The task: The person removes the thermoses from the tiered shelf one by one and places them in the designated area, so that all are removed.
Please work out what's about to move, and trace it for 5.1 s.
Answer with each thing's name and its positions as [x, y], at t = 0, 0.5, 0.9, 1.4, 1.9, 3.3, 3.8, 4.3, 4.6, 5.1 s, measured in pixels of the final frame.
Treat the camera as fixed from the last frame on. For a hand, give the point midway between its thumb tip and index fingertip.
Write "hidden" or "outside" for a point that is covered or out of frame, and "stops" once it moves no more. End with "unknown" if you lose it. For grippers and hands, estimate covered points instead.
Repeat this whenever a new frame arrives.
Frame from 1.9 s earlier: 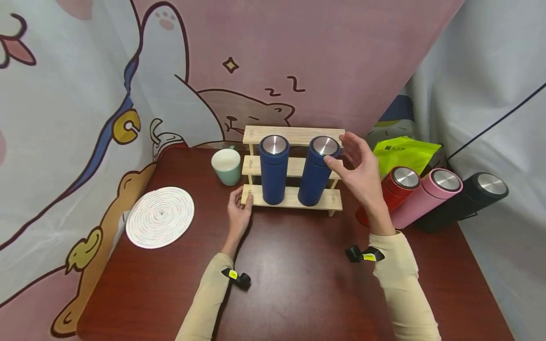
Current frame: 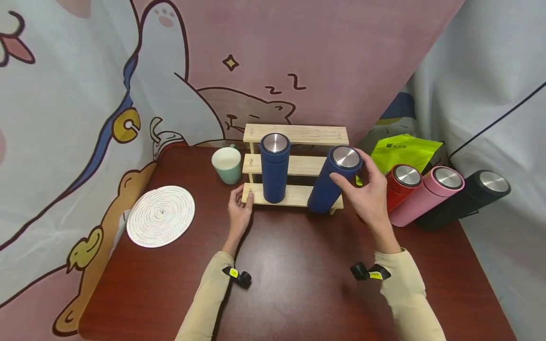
navy blue thermos: [333, 181] [341, 191] [349, 198] [358, 210] [375, 219] [444, 230] [464, 230] [481, 233] stops
right hand: [348, 162] [357, 173] [366, 181] [378, 193] [400, 203] [478, 217] [498, 217] [522, 220] [524, 220] [527, 221]

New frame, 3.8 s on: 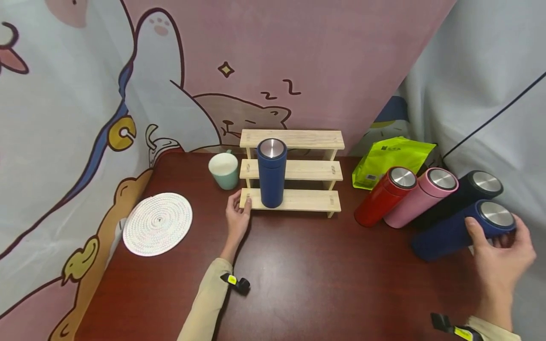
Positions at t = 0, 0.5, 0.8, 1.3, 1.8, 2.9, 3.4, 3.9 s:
navy blue thermos: [459, 231] [476, 233] [476, 231] [472, 233] [464, 233] stops
right hand: [492, 216] [515, 218] [517, 219] [520, 219] [541, 206] [459, 161] [414, 153] [373, 155]

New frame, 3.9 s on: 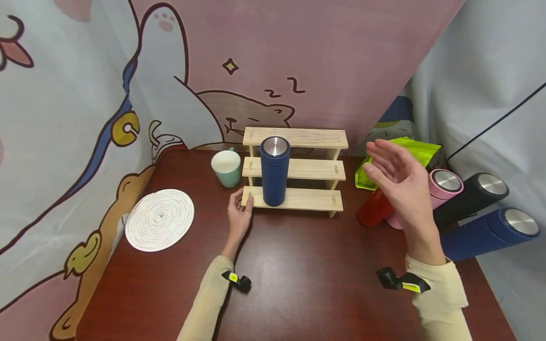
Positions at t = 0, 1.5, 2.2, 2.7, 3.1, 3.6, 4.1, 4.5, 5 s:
navy blue thermos: [275, 172] [275, 172] [275, 172] [274, 173] [275, 172] [278, 172] [289, 174] [298, 179] [314, 184]
right hand: [378, 154] [304, 159] [285, 157] [278, 155] [277, 154] [281, 155] [293, 157] [303, 161] [322, 163]

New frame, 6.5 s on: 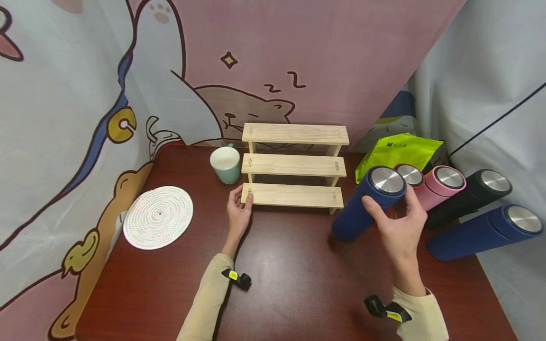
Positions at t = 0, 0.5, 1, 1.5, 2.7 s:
navy blue thermos: [367, 205] [384, 212] [404, 219] [422, 226] [439, 228]
right hand: [384, 187] [407, 194] [429, 203] [448, 211] [464, 215]

